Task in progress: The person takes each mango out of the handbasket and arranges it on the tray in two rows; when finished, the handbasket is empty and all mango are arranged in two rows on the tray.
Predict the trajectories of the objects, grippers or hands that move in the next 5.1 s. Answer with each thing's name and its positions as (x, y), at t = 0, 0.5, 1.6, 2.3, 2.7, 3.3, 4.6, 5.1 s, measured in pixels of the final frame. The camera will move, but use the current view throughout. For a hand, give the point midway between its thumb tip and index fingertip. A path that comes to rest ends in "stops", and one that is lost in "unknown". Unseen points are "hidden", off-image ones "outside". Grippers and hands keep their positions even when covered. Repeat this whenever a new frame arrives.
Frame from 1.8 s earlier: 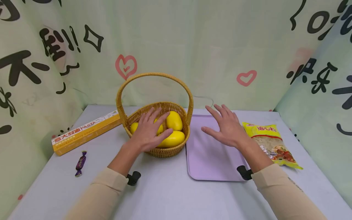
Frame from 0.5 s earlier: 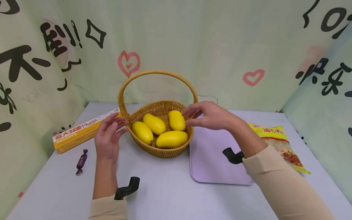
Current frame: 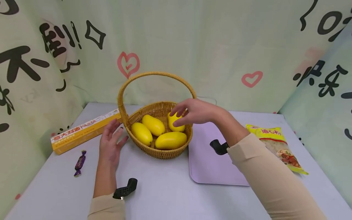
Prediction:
yellow mango: (171, 141) (171, 141) (171, 141) (169, 143) (170, 143) (170, 133) (185, 123) (202, 126)
left hand: (126, 122) (131, 123) (133, 123) stops
right hand: (177, 121) (169, 123) (167, 134) (169, 141) (170, 141) (171, 129) (185, 119) (202, 121)

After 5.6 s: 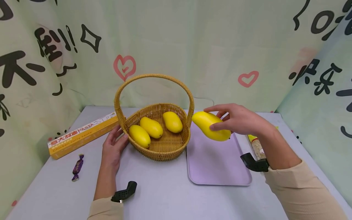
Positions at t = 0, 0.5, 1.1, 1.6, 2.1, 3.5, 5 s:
yellow mango: (211, 126) (209, 126) (203, 127) (200, 128) (198, 127) stops
right hand: (211, 120) (211, 119) (205, 121) (203, 120) (200, 119) (206, 117) (170, 117)

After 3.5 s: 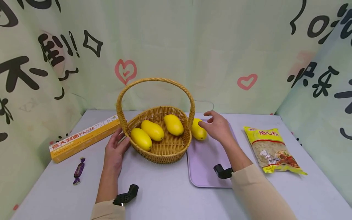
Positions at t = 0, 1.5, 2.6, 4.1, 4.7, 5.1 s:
yellow mango: (174, 125) (174, 125) (173, 125) (170, 118) stops
right hand: (206, 119) (171, 119) (171, 116) (170, 114) stops

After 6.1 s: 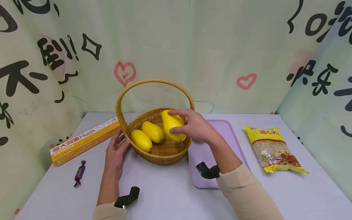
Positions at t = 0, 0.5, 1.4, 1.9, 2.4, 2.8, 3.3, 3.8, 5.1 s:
yellow mango: (174, 126) (179, 131) (193, 136) (202, 136) (210, 134) (218, 131) stops
right hand: (174, 122) (178, 128) (193, 132) (201, 132) (210, 130) (217, 127) (220, 127) (222, 127) (223, 124)

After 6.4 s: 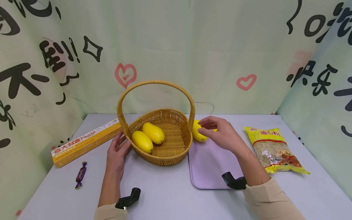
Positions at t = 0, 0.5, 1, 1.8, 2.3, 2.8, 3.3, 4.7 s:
yellow mango: (153, 133) (153, 133) (153, 133) (153, 133) (153, 133) (153, 133) (153, 133) (153, 123)
right hand: (203, 127) (194, 124) (175, 120) (159, 116) (157, 118) (157, 126) (156, 130) (156, 121)

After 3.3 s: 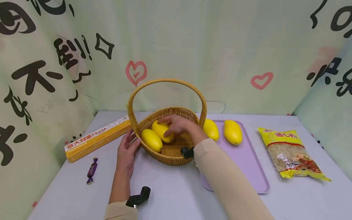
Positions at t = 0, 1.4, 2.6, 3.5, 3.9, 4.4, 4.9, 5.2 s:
yellow mango: (163, 131) (162, 122) (173, 121) (184, 128) (190, 130) (201, 138) (217, 149) (219, 153)
right hand: (166, 129) (166, 120) (177, 119) (188, 126) (195, 129) (206, 136) (220, 144) (221, 148)

